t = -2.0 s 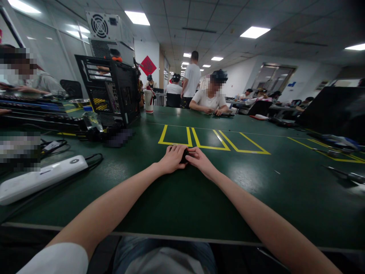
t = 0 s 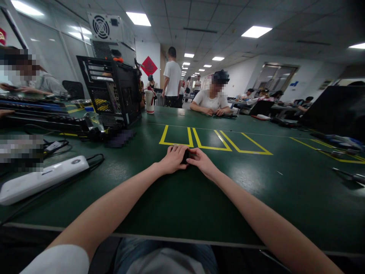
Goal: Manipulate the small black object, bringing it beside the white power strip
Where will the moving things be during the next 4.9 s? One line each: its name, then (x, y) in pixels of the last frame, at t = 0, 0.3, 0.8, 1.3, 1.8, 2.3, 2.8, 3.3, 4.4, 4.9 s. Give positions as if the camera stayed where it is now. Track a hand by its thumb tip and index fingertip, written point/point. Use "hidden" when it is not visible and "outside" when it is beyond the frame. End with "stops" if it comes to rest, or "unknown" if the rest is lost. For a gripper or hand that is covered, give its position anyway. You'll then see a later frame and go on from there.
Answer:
small black mouse-like object: (186, 157) (186, 156) (186, 157) (186, 156) (186, 157) (187, 157) (183, 151) (183, 153) (62, 196) (74, 190)
left hand: (187, 164)/(189, 150) (187, 164)/(189, 150) (187, 164)/(189, 150) (187, 164)/(189, 150) (187, 164)/(189, 150) (186, 164)/(189, 149) (189, 157)/(186, 143) (188, 158)/(186, 141) (77, 194)/(83, 183) unknown
right hand: (187, 160)/(188, 152) (188, 155)/(189, 151) (189, 156)/(190, 152) (188, 158)/(189, 152) (188, 157)/(191, 152) (193, 161)/(188, 151) (196, 157)/(196, 152) (198, 163)/(197, 157) unknown

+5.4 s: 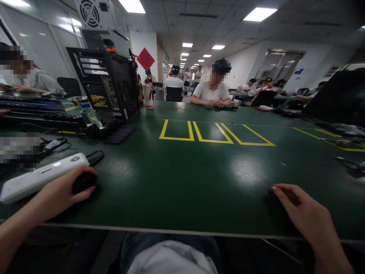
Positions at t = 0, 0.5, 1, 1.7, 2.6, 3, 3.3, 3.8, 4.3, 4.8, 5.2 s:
small black mouse-like object: (84, 182) (187, 145) (187, 149) stops
left hand: (94, 184)/(95, 173) (189, 151)/(190, 142) (189, 158)/(192, 141) stops
right hand: (273, 192)/(275, 190) (192, 141)/(190, 143) (190, 149)/(189, 145) (189, 148)/(191, 144) (188, 152)/(190, 145) (189, 149)/(189, 143) (189, 151)/(191, 145) (189, 152)/(190, 144) (189, 150)/(189, 144) (190, 148)/(189, 143) (189, 150)/(191, 145)

